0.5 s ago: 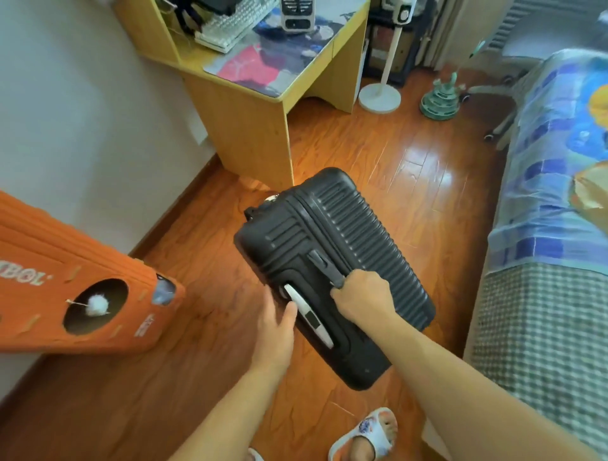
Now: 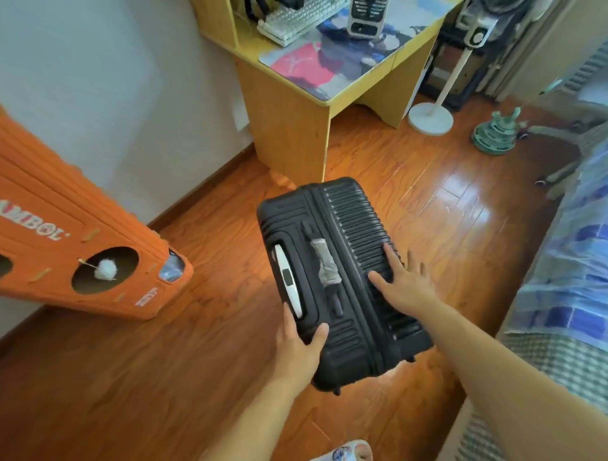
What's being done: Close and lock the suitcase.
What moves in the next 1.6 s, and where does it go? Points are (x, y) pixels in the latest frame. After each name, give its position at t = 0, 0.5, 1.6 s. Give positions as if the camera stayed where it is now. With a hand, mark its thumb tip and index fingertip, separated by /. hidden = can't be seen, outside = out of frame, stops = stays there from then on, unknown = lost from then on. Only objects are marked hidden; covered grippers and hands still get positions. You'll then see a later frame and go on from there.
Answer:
black hard-shell suitcase: (342, 283) (291, 247) (190, 107)
left hand: (326, 322)/(285, 297) (241, 276)/(215, 258) (181, 149)/(144, 135)
right hand: (367, 270)/(387, 243) (311, 292)/(338, 262) (211, 99)/(221, 79)

